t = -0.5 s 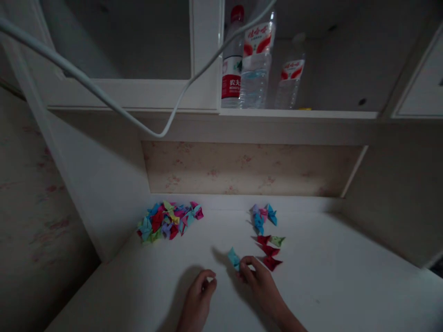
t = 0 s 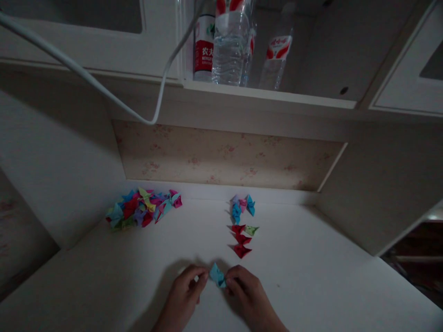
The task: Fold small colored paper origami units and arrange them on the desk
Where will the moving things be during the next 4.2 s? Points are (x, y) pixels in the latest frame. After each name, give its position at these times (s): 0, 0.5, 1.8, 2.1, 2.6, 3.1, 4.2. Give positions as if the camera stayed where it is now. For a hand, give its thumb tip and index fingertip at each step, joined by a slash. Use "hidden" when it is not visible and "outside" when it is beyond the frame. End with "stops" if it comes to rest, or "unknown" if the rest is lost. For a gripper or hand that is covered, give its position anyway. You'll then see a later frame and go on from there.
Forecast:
light blue origami boat: (217, 275) (217, 276) (214, 272) (212, 271) (214, 272) (226, 265) (264, 231)
left hand: (210, 273)/(212, 272) (209, 277)/(211, 283) (205, 273)/(207, 281) (203, 272)/(204, 281) (206, 273)/(207, 283) (208, 275)/(208, 283) unknown
right hand: (228, 278)/(227, 289) (229, 276)/(226, 280) (224, 274)/(222, 283) (224, 274)/(222, 285) (226, 276)/(225, 286) (237, 266)/(233, 271) (271, 229)/(269, 231)

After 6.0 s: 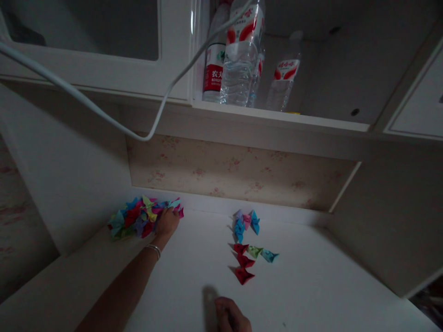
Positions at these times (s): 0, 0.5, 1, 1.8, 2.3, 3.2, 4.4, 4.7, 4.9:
light blue origami crane: (173, 205) (174, 245) (213, 301) (212, 315) (211, 321) (205, 323) (204, 321) stops
left hand: (176, 212)/(176, 211) (175, 255)/(172, 252) (210, 313)/(208, 312) (205, 312)/(206, 308) (206, 314)/(207, 313) (202, 309)/(205, 309) (202, 308)/(204, 304) stops

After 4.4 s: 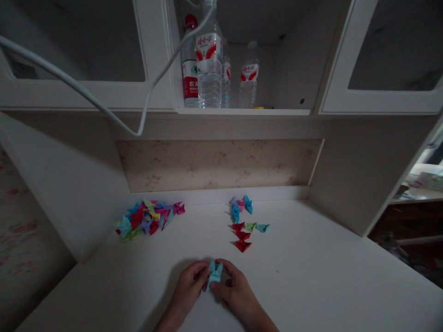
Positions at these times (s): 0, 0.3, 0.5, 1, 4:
light blue origami crane: (215, 274) (215, 273) (214, 271) (215, 272) (255, 204)
left hand: (212, 267)/(214, 268) (212, 267)/(214, 267) (212, 267)/(213, 266) (214, 267)/(214, 267) (238, 218)/(240, 219)

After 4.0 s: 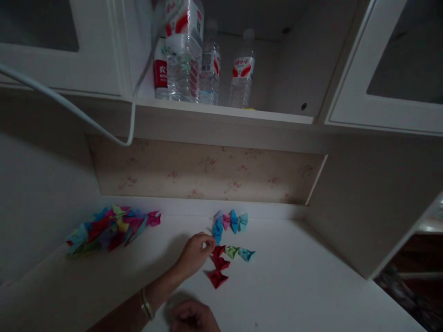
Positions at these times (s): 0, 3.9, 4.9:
light blue paper airplane: hidden (129, 232) (128, 293)
left hand: (213, 243)/(217, 245) (144, 285)/(145, 299) (145, 301)/(140, 319)

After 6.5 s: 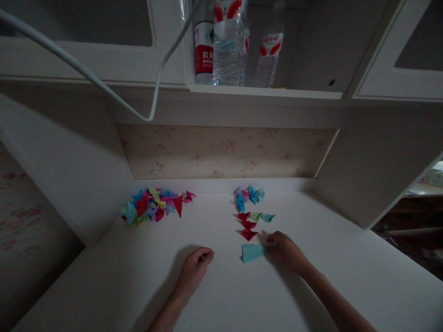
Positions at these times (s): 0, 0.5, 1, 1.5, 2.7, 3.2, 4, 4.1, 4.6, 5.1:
magenta origami crane: (188, 197) (188, 197) (188, 197) (188, 197) (190, 195) (206, 232) (215, 256) (214, 256) (219, 251) (215, 248)
left hand: (214, 252)/(215, 256) (214, 254)/(216, 259) (214, 255)/(216, 260) (214, 256)/(216, 261) (193, 198)/(194, 193) (204, 232)/(205, 228) (215, 249)/(215, 255) (214, 249)/(215, 251) (212, 248)/(211, 240) (218, 256)/(208, 234)
right hand: (272, 247)/(266, 243) (242, 257)/(237, 258) (213, 275)/(210, 280) (212, 276)/(209, 280) (216, 270)/(210, 274) unknown

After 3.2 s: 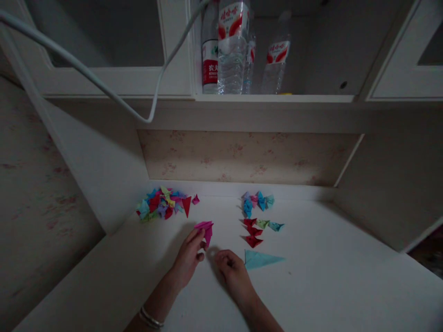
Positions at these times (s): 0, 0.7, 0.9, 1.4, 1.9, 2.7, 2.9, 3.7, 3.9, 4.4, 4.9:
magenta origami crane: (206, 231) (212, 255) (212, 255) (216, 251) (214, 248) (215, 254) (216, 253) (216, 248) stops
left hand: (206, 232)/(208, 229) (215, 250)/(216, 257) (215, 250)/(216, 253) (212, 249)/(213, 241) (218, 258)/(210, 235) (219, 258)/(212, 238) (219, 257)/(212, 238) (219, 255)/(218, 245) (219, 256)/(218, 246) (219, 255)/(219, 247) (219, 258)/(219, 253)

